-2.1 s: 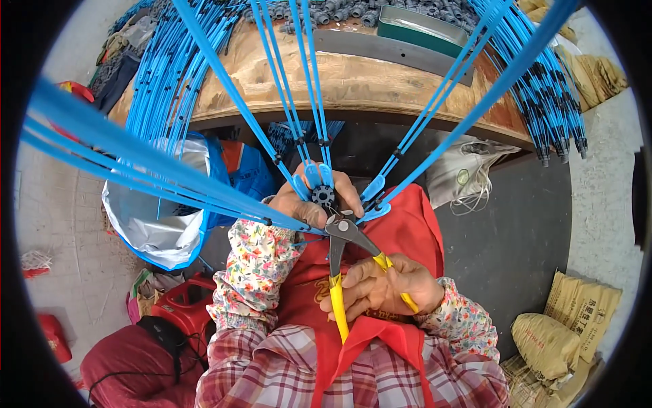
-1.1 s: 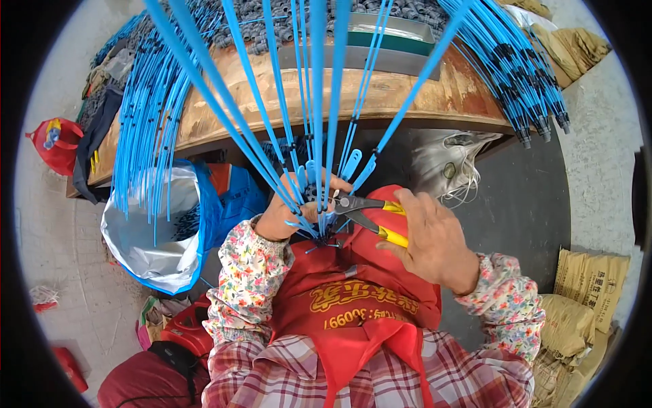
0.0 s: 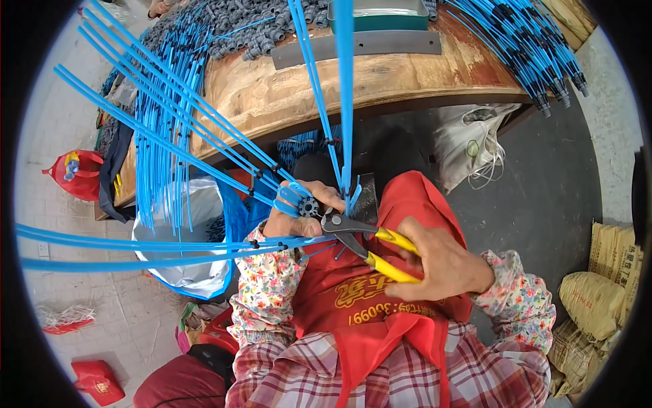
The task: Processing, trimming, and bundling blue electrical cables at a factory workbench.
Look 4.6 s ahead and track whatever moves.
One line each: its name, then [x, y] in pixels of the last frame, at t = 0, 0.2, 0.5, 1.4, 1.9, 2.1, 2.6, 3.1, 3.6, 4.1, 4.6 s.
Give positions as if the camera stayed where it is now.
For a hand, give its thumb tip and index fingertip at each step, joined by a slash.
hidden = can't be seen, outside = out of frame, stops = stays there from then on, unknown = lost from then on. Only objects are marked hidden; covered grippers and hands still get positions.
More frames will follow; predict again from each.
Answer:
yellow-handled cutting pliers: [375, 244] [370, 255] [378, 247] [379, 237] [369, 251] [363, 250] [364, 253] [369, 256] [390, 250] [374, 220] [377, 67]
blue rib assembly with black hub: [309, 205] [309, 206] [310, 206] [314, 205] [312, 203] [310, 203] [313, 207] [316, 211] [329, 218] [291, 173] [259, 177]
left hand: [315, 229]/[338, 194] [303, 245]/[334, 207] [301, 238]/[337, 204] [319, 222]/[339, 200] [312, 224]/[333, 198] [303, 221]/[330, 201] [313, 225]/[334, 207] [323, 234]/[338, 209] [339, 245]/[346, 213] [319, 194]/[318, 179] [268, 188]/[273, 171]
right hand: [391, 277]/[402, 243] [397, 299]/[391, 274] [406, 271]/[400, 260] [396, 268]/[406, 244] [383, 299]/[386, 266] [373, 285]/[375, 263] [383, 264]/[378, 281] [384, 271]/[381, 280] [401, 275]/[401, 269] [379, 250]/[392, 235] [380, 109]/[385, 74]

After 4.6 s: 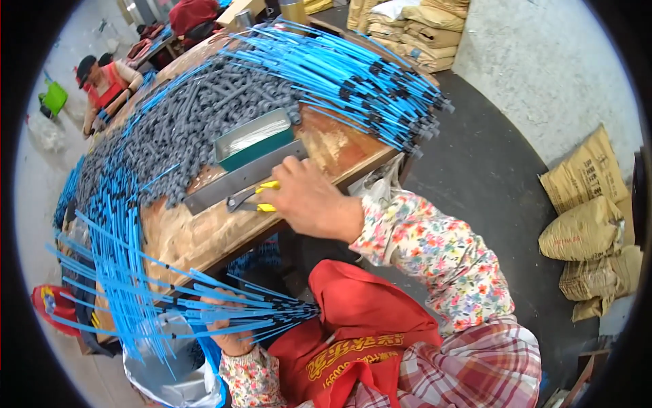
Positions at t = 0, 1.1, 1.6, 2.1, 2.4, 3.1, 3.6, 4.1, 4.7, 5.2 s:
bundle of blue rib assemblies: [346, 82] [346, 82] [346, 82] [346, 82] [346, 82] [346, 82] [346, 82] [346, 82] [346, 82] [335, 75]
white tying strap: hidden hidden hidden hidden hidden [371, 253] [320, 243] [367, 262] [355, 81] [357, 82]
left hand: [218, 313]/[218, 298] [335, 83]/[313, 82] [364, 92]/[324, 87] [357, 104]/[328, 97] [358, 193]/[345, 164] [347, 266]/[366, 272] [262, 303]/[295, 318] [312, 299]/[353, 269] [307, 101]/[328, 102] [321, 98]/[334, 93]
right hand: [275, 227]/[268, 198] [388, 95]/[405, 59] [445, 91]/[454, 83] [436, 171]/[430, 169] [406, 221]/[411, 222] [353, 301]/[349, 291] [366, 251]/[342, 269] [369, 239]/[338, 268] [376, 26]/[383, 32] [362, 57]/[365, 67]

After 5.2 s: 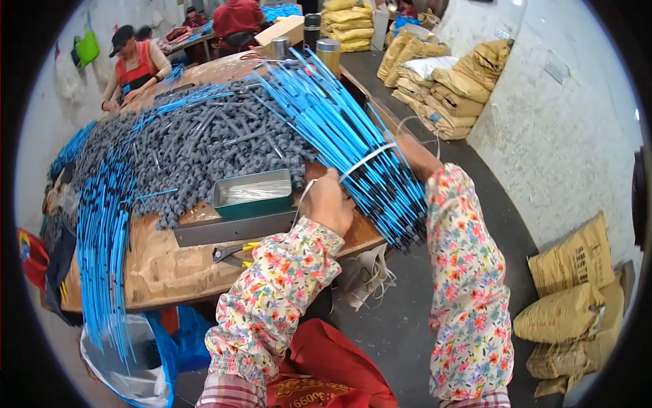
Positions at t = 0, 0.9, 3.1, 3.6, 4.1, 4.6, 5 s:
bundle of blue rib assemblies: [346, 148] [367, 263] [309, 120] outside outside outside outside
white tying strap: [367, 159] [365, 339] [350, 232] [301, 391] [296, 402] [279, 407] [271, 394]
left hand: [327, 169]/[341, 166] [305, 319]/[315, 297] [244, 132]/[273, 147] [226, 346]/[241, 369] [248, 373]/[274, 385] [254, 379]/[292, 385] [247, 368]/[284, 373]
right hand: [379, 134]/[379, 143] [390, 299]/[369, 299] [366, 125]/[339, 122] outside/[259, 401] outside [224, 353]/[220, 359] [276, 373]/[283, 367]

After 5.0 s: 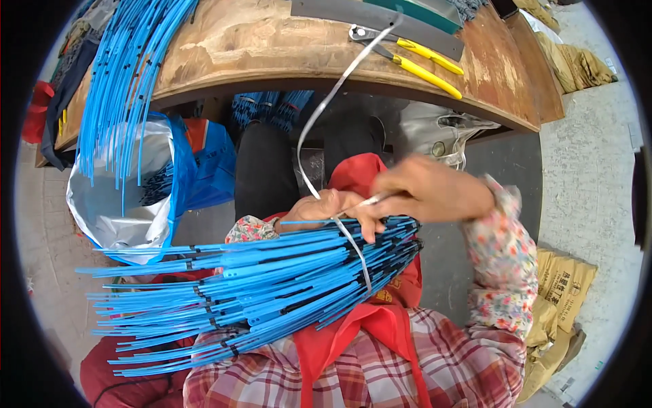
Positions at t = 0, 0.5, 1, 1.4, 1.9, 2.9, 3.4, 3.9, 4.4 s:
bundle of blue rib assemblies: [265, 286] [279, 285] [276, 284] [277, 239] [260, 214] [308, 239] [302, 217] [302, 253] [331, 199]
white tying strap: [354, 248] [351, 260] [350, 262] [333, 204] [327, 243] [331, 241] [329, 214] [341, 235] [403, 223]
left hand: [336, 199]/[381, 220] [327, 223]/[334, 225] [342, 237]/[338, 241] [369, 247]/[371, 255] [337, 245]/[346, 257] [337, 205]/[329, 201] [347, 172]/[328, 169] [356, 280]/[337, 273] [382, 276]/[378, 261]
right hand: [382, 216]/[386, 210] [374, 347]/[377, 340] [381, 314]/[384, 321] [325, 262]/[333, 259] [285, 159]/[299, 164] [338, 300]/[338, 298] [360, 239]/[358, 242] [372, 224]/[356, 224] [409, 195]/[409, 208]

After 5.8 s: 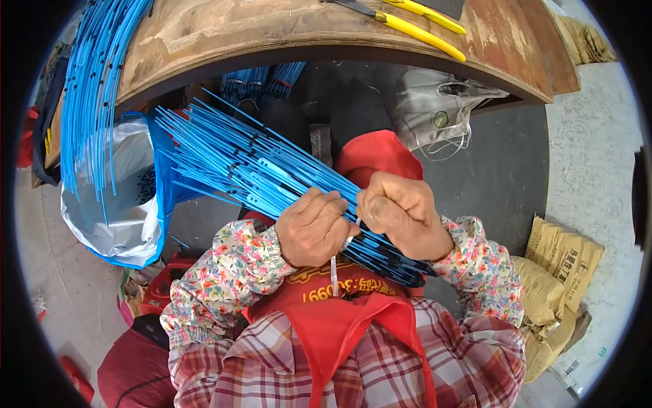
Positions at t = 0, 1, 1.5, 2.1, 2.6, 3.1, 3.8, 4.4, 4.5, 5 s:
bundle of blue rib assemblies: [290, 184] [271, 181] [270, 169] [287, 153] [294, 170] [301, 161] [308, 156] [305, 160] [306, 160] [300, 160]
white tying strap: [352, 233] [366, 232] [367, 187] [379, 207] [380, 212] [372, 197] [377, 194] [385, 228] [386, 230] [394, 206]
left hand: [351, 232]/[335, 223] [353, 203]/[337, 200] [369, 213]/[361, 197] [375, 223]/[382, 199] [367, 204]/[370, 195] [373, 204]/[365, 204] [375, 207]/[372, 206] [367, 223]/[374, 213] [368, 220]/[375, 209] [369, 214]/[375, 210]
right hand: [368, 203]/[377, 215] [374, 219]/[359, 227] [388, 173]/[385, 191] [408, 182]/[401, 196] [374, 228]/[371, 194] [381, 200]/[381, 194] [389, 207]/[391, 205] [388, 194]/[376, 193] [386, 190]/[379, 189] [417, 212]/[417, 212]

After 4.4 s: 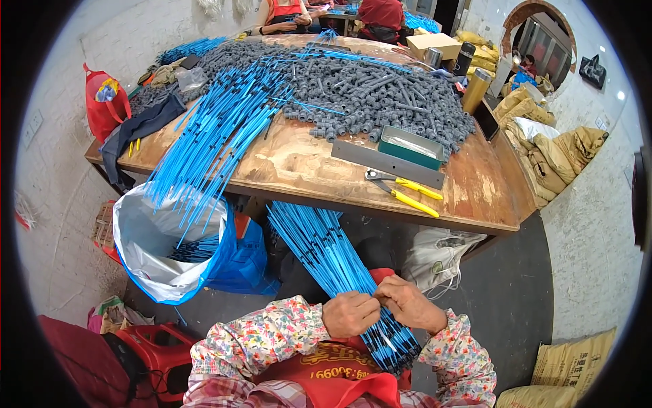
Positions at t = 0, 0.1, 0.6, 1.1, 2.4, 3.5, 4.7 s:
white tying strap: [381, 322] [382, 324] [389, 305] [381, 307] [364, 307] [399, 288] [393, 309]
left hand: [370, 318]/[375, 310] [370, 316]/[376, 307] [372, 312]/[376, 308] [381, 312]/[379, 309] [362, 283]/[362, 292] [390, 304]/[391, 300] [385, 309]/[386, 307]
right hand: [386, 301]/[378, 298] [385, 298]/[381, 296] [403, 306]/[403, 307] [406, 270]/[405, 283] [374, 292]/[375, 296] [408, 275]/[406, 279] [395, 315]/[400, 316]

